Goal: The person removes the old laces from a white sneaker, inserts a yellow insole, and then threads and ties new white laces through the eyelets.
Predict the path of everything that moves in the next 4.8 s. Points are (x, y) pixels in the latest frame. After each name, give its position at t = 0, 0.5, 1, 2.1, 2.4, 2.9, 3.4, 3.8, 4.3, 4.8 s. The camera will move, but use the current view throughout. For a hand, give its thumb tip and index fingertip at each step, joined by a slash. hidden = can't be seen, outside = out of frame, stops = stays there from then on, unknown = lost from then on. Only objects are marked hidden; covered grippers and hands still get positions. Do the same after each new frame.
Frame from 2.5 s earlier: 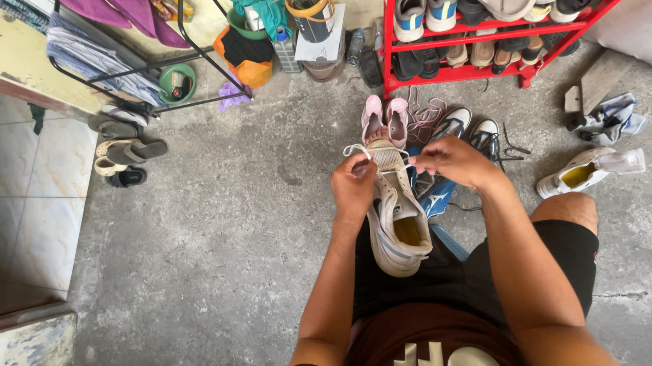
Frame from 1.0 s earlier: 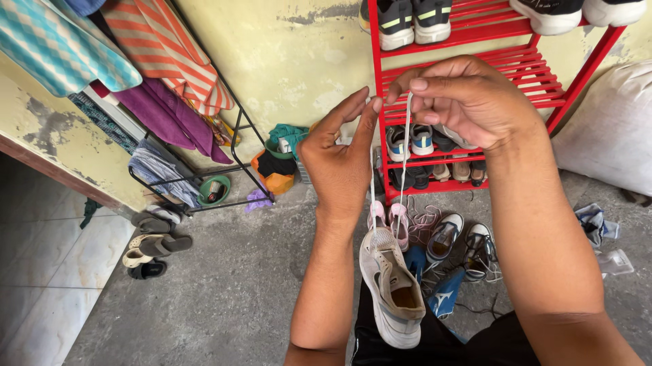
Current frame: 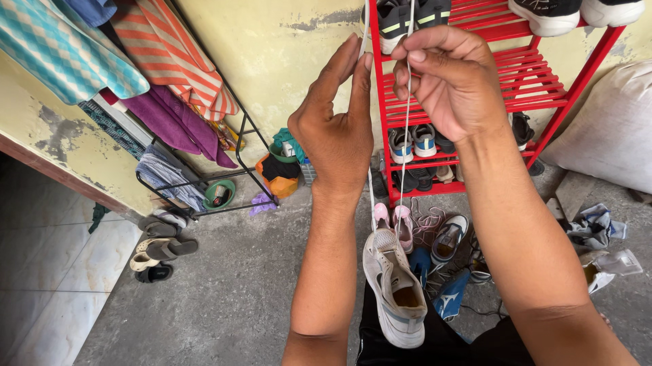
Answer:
worn white sneaker: (393, 288) (388, 263) (390, 281) stops
white shoelace: (405, 142) (430, 206) (441, 234) (393, 264) (391, 265) stops
left hand: (366, 67)/(351, 41) (343, 131)/(333, 117) (394, 247)/(393, 245) (394, 240)/(391, 238) (391, 248)/(393, 242) (390, 243)/(387, 240) (383, 249)/(383, 246) (383, 252)/(379, 250) (387, 256)/(385, 257) (377, 255)/(380, 252)

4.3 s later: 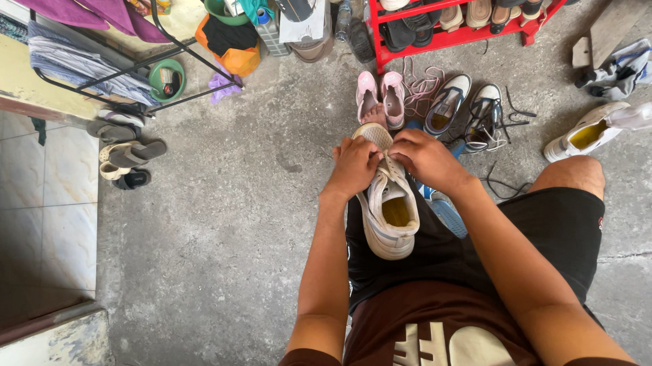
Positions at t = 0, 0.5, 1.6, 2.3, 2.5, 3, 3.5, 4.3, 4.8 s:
worn white sneaker: (387, 197) (389, 198) (389, 196) (386, 203) (390, 222) (411, 358) outside (389, 329) (383, 194)
white shoelace: (388, 173) (384, 173) (386, 166) (402, 133) (421, 114) (459, 6) (457, 77) (469, 156) (382, 177)
left hand: (381, 157)/(379, 158) (369, 162)/(373, 158) (377, 166)/(362, 180) (337, 101)/(328, 82) (348, 76)/(334, 47) outside unknown
right hand: (394, 160)/(392, 153) (398, 151)/(400, 153) (398, 150)/(408, 159) (426, 107)/(407, 112) (450, 82)/(411, 89) outside unknown

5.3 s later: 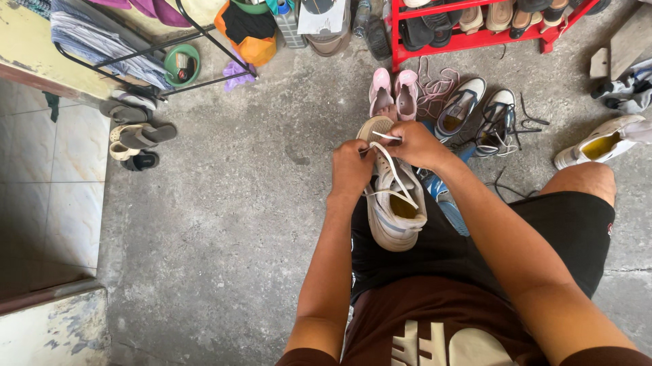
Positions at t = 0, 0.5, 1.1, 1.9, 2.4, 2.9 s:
worn white sneaker: (392, 188) (391, 187) (389, 186) outside hidden (396, 210)
white shoelace: (391, 171) (386, 169) (386, 169) (496, 164) (546, 73) (437, 165)
left hand: (375, 149)/(369, 150) (363, 147)/(361, 145) (357, 143)/(356, 142) unknown

